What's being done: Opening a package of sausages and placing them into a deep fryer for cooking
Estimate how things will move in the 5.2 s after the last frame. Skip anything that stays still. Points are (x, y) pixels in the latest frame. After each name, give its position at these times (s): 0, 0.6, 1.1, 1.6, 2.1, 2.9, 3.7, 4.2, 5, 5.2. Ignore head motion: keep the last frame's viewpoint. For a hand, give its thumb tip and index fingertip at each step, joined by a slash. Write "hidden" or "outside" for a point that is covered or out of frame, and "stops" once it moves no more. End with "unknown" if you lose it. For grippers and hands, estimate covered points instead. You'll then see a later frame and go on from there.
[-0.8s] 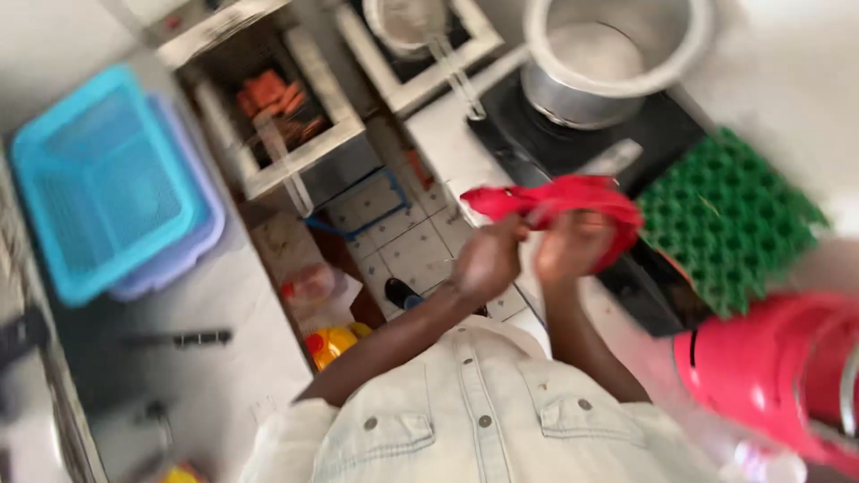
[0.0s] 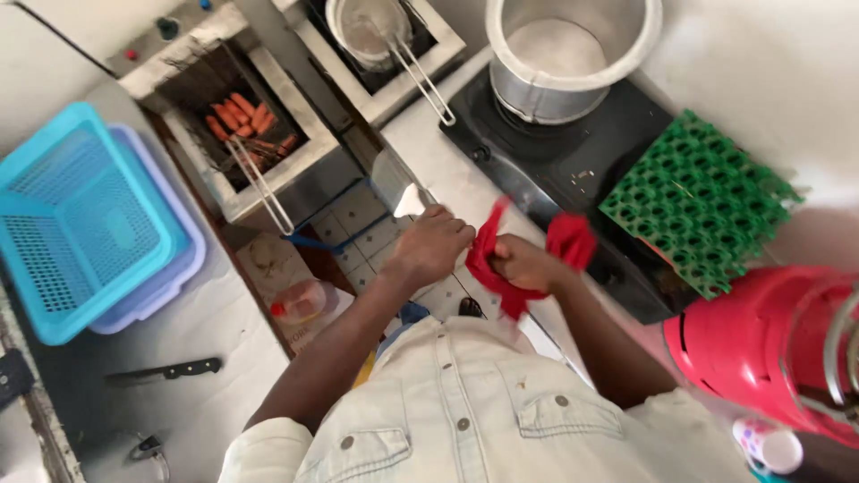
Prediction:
red cloth: (537, 255) (477, 246) (485, 204) (594, 154) (523, 202) (449, 226) (487, 208) (445, 181) (366, 130) (375, 124)
slotted metal spatula: (405, 195) (425, 144) (522, 155) (511, 181) (476, 249) (510, 183) (528, 120) (369, 50) (337, 0) outside
left hand: (455, 233)/(463, 240) (442, 201)/(457, 208) (474, 236)/(478, 242) (472, 244)/(475, 256) (454, 269)/(450, 270) (462, 247)/(459, 268) (479, 239)/(480, 257) (372, 168)/(380, 176) (344, 63)/(353, 74) (361, 47)/(363, 55)
right hand: (490, 263)/(491, 266) (483, 251)/(480, 260) (479, 210)/(482, 210) (574, 142)/(590, 135) (525, 182)/(522, 186) (481, 224)/(485, 224) (483, 208)/(489, 224) (450, 162)/(446, 178) (388, 102)/(383, 116) (396, 95)/(392, 107)

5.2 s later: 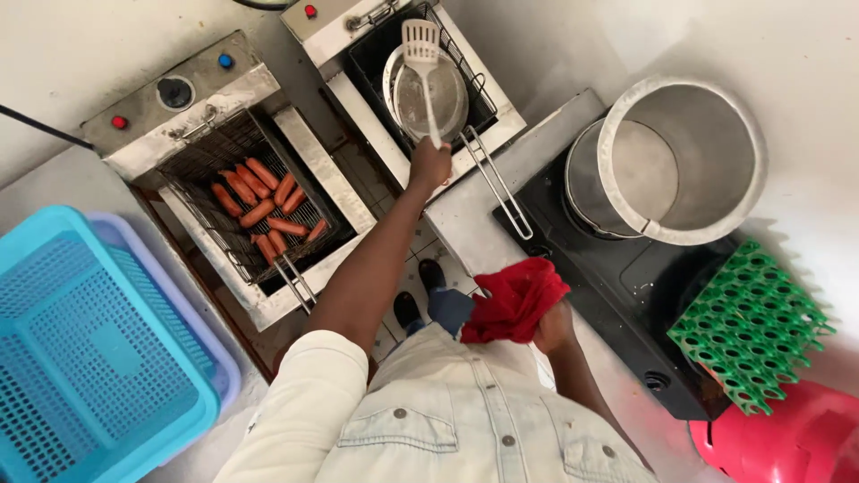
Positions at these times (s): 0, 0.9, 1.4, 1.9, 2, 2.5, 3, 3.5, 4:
red cloth: (515, 299) (510, 235) (504, 242) (401, 275) (373, 277) (317, 315) (405, 348) (273, 317) (188, 438)
slotted metal spatula: (423, 70) (463, 56) (472, 80) hidden hidden hidden hidden hidden hidden
blue plastic basket: (87, 356) (87, 356) (87, 356) (87, 356) (94, 369) (2, 456) stops
left hand: (447, 143)/(442, 146) (474, 119)/(475, 144) (482, 120)/(465, 160) (234, 379)/(259, 372) (189, 431)/(222, 422) (171, 394)/(199, 386) (283, 407)/(289, 409) outside outside
right hand: (545, 271)/(537, 282) (532, 208)/(525, 210) (514, 219)/(505, 218) (387, 251)/(382, 247) (353, 259)/(350, 255) (312, 295)/(311, 294) (407, 349)/(409, 351) (268, 329)/(254, 312) outside/(182, 476)

